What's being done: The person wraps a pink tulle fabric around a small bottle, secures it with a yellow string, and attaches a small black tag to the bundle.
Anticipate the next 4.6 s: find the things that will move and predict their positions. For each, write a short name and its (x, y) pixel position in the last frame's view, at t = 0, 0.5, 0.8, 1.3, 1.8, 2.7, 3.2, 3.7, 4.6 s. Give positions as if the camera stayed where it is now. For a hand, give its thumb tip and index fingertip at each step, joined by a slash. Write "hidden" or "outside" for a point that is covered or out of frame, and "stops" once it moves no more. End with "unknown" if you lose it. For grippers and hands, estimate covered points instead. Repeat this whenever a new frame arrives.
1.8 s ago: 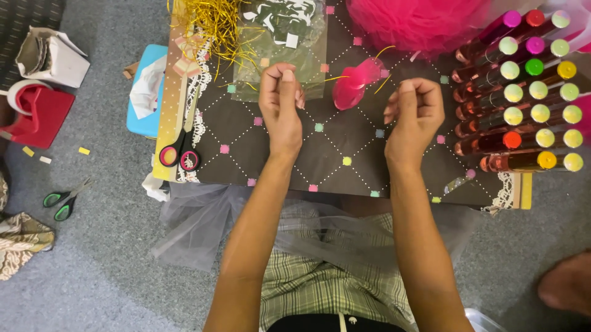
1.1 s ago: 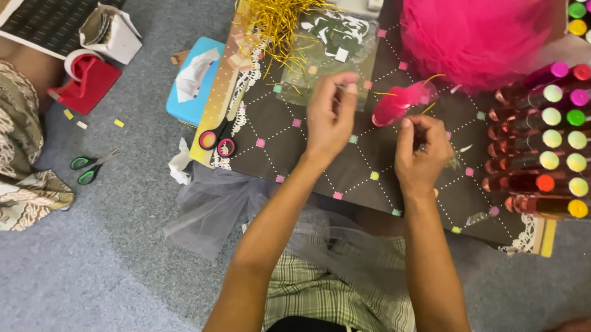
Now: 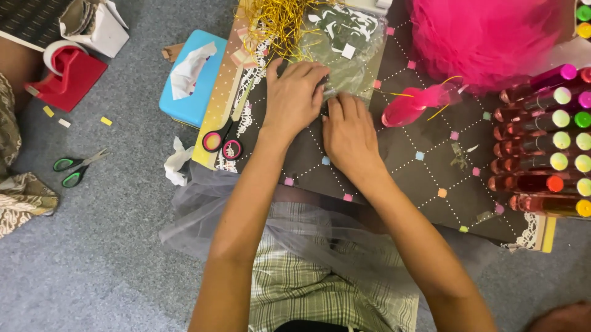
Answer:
left hand: (317, 87)/(327, 73) (316, 95)/(332, 88) (320, 88)/(335, 68) (317, 86)/(337, 69) (317, 83)/(337, 65) (313, 85)/(332, 64) stops
right hand: (327, 118)/(334, 98) (328, 119)/(349, 79) (329, 112)/(329, 82) (322, 80)/(339, 48) (318, 80)/(333, 47) (315, 92)/(329, 59) (313, 89)/(329, 58) (317, 90)/(331, 58) (355, 111)/(339, 86)

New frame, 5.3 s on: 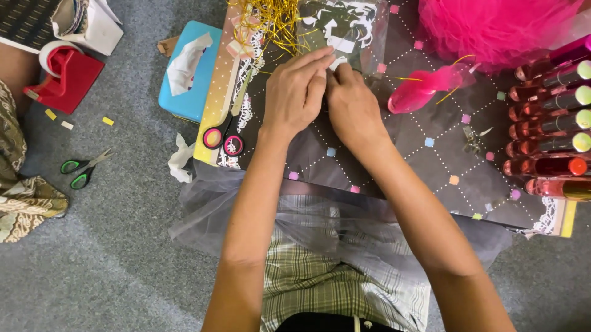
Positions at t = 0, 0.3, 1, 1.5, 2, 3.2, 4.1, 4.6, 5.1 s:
small black tag: hidden hidden hidden hidden (373, 121) (407, 140) (359, 74) (361, 94) (379, 97)
left hand: (318, 72)/(334, 59) (321, 65)/(333, 56) (320, 63)/(332, 52) (317, 62)/(332, 50) (333, 84)/(338, 79) (379, 122)/(392, 109) (355, 83)/(354, 69) (359, 92)/(360, 93) (378, 95)/(377, 99)
right hand: (332, 91)/(329, 74) (334, 88)/(328, 70) (330, 86)/(333, 86) (337, 80)/(330, 73) (380, 117)/(377, 113) (424, 138)/(425, 132) (405, 127)/(407, 122) (420, 118)/(432, 113) (413, 126)/(429, 118)

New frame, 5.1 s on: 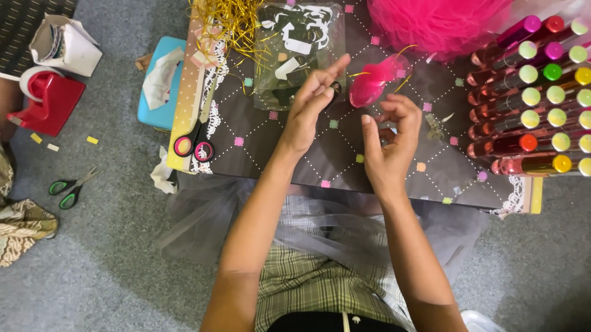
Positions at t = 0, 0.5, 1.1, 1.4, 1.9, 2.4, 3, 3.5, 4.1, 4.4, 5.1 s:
small black tag: (332, 92) (343, 114) (353, 134) (355, 124) (370, 142) (371, 143) (370, 140) (369, 139) (370, 136) (373, 133) (375, 131)
left hand: (331, 90)/(331, 94) (342, 114)/(341, 114) (352, 133)/(351, 134) (353, 128)/(351, 125) (361, 148)/(362, 134) (360, 150)/(361, 142) (362, 148)/(362, 139) (360, 147)/(361, 137) (362, 147)/(363, 135) (367, 144)/(367, 133) (376, 137)/(373, 136)
right hand: (368, 117)/(382, 109) (362, 113)/(377, 100) (360, 109)/(385, 80) (359, 114)/(387, 79) (397, 134)/(402, 127) (395, 134)/(389, 123) (391, 131)/(386, 112) (393, 130)/(388, 112) (386, 133)/(379, 117) (381, 137)/(377, 118) (377, 133)/(385, 114)

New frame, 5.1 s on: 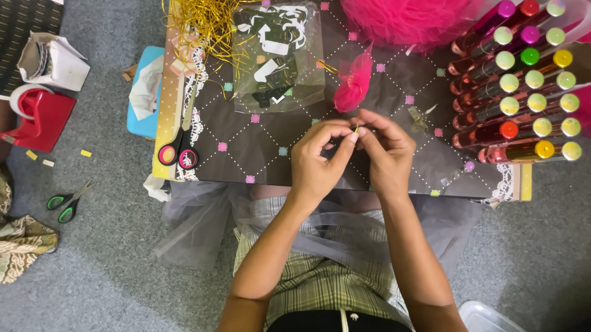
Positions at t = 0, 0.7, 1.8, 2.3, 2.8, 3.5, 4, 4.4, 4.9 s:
small black tag: (355, 128) (359, 103) hidden hidden hidden hidden hidden hidden hidden
left hand: (354, 135)/(351, 134) (354, 117)/(349, 118) (335, 99)/(338, 94) (347, 116)/(349, 121) (338, 99)/(347, 80) (351, 99)/(355, 89) (352, 100)/(360, 88) (353, 95)/(356, 91) (347, 95)/(350, 91)
right hand: (358, 130)/(364, 111) (367, 112)/(376, 109) (366, 95)/(364, 88) (356, 91)/(352, 88) (361, 93)/(359, 91) (362, 95)/(363, 89) (364, 95)/(378, 97) (363, 97)/(370, 103) (365, 91)/(361, 83)

